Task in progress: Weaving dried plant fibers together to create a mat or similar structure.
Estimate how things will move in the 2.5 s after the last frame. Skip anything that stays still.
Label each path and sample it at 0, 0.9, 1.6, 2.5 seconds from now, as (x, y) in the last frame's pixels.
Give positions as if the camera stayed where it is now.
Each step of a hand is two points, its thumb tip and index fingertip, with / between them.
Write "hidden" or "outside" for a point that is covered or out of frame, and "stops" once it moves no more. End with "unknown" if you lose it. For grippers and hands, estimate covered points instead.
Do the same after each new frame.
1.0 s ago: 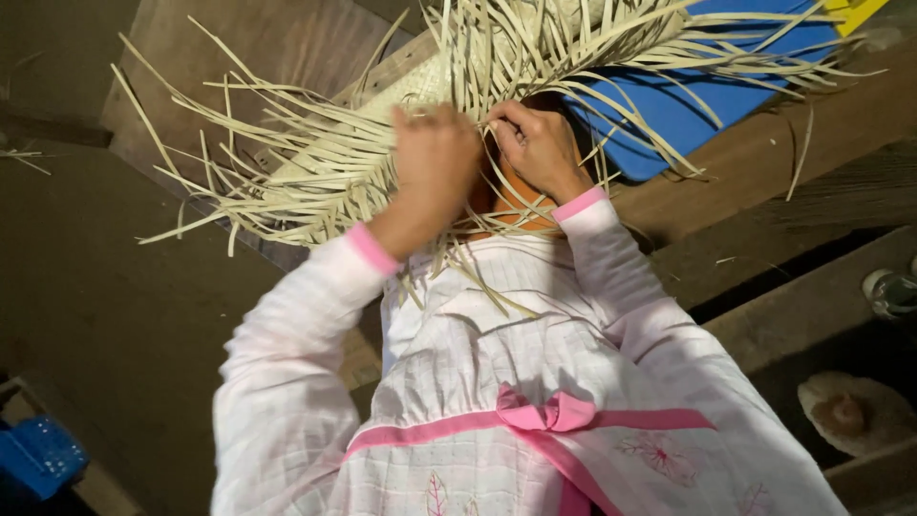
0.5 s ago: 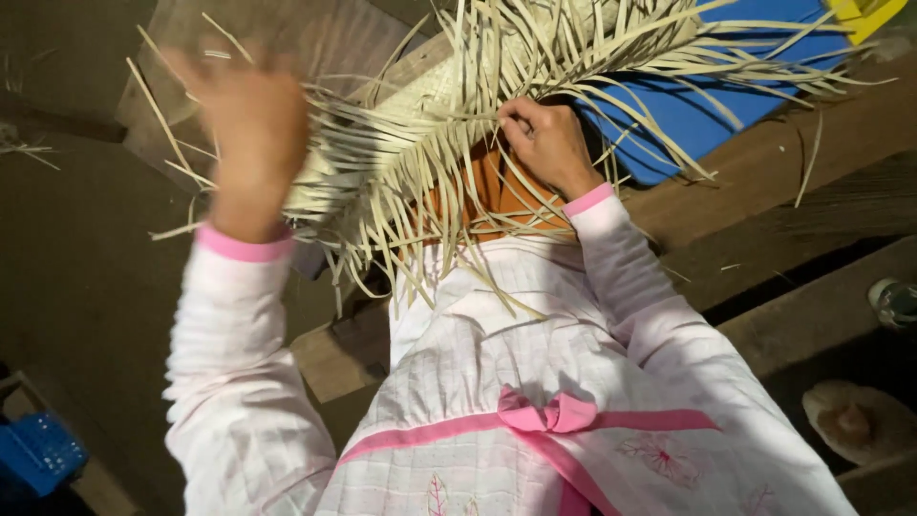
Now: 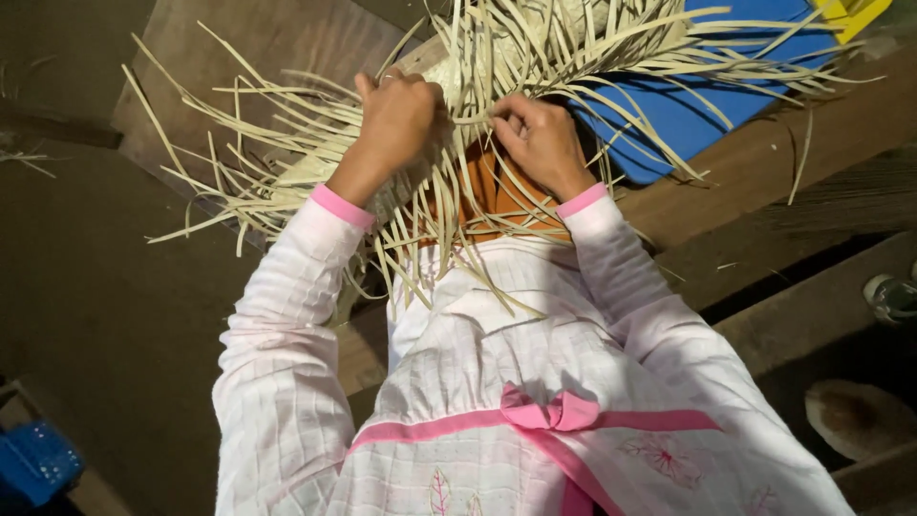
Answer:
left hand: (442, 121)/(436, 120) (425, 107)/(429, 112) (431, 108)/(422, 119) (443, 114)/(430, 128)
right hand: (497, 121)/(495, 114) (445, 101)/(451, 94) (453, 135)/(445, 130) (470, 128)/(464, 124)

